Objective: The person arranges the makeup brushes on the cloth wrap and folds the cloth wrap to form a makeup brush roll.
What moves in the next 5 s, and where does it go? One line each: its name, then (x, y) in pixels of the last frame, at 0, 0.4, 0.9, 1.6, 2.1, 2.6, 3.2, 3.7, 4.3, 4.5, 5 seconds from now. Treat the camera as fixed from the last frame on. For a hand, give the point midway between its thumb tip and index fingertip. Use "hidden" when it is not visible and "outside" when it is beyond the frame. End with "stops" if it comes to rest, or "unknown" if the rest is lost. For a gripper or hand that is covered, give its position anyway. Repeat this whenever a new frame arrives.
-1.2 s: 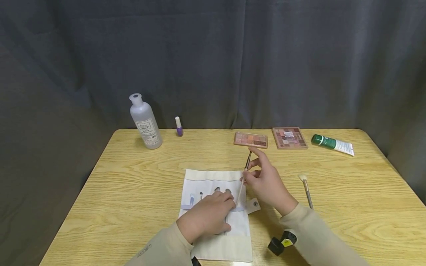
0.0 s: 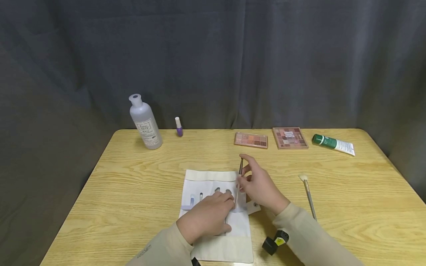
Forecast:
thin brush with white handle and black ferrule: (239, 183) (237, 189) (236, 195) (235, 206) stops
gray-handled brush with white bristles: (310, 197) (310, 197) (310, 197) (310, 197) (310, 197) (311, 203) (310, 199) (297, 186) (267, 170) (258, 170) (247, 180)
right hand: (238, 164) (235, 168) (234, 175) (233, 185) (262, 180) (299, 184) (301, 185) (292, 163) (271, 148) (260, 151) (248, 160)

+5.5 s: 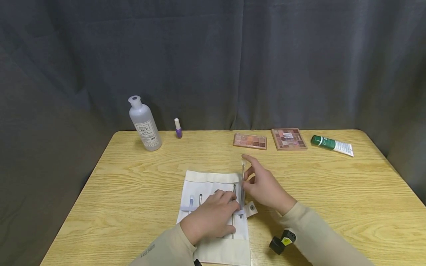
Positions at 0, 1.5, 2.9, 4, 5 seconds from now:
white cloth brush wrap: (214, 217) (214, 217) (223, 219) (234, 206) (234, 199)
thin brush with white handle and black ferrule: (234, 208) (234, 208) (238, 205) (230, 184) (229, 185)
gray-handled brush with white bristles: (242, 186) (241, 212) (244, 202) (235, 177) (233, 179)
left hand: (237, 214) (236, 212) (216, 206) (215, 225) (204, 210)
right hand: (241, 167) (239, 212) (246, 231) (252, 188) (268, 210)

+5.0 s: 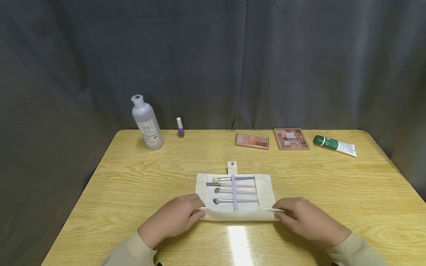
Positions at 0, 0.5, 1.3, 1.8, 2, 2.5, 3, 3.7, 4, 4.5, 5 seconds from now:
white cloth brush wrap: (236, 198) (235, 197) (236, 194) (235, 188) (235, 186) (235, 184) (234, 184) (233, 185) stops
left hand: (205, 209) (207, 203) (203, 204) (203, 188) (204, 180) (209, 174) (230, 181) stops
right hand: (269, 210) (266, 198) (269, 205) (270, 189) (268, 179) (264, 175) (243, 165) (230, 169) (231, 175) (232, 178) (233, 181)

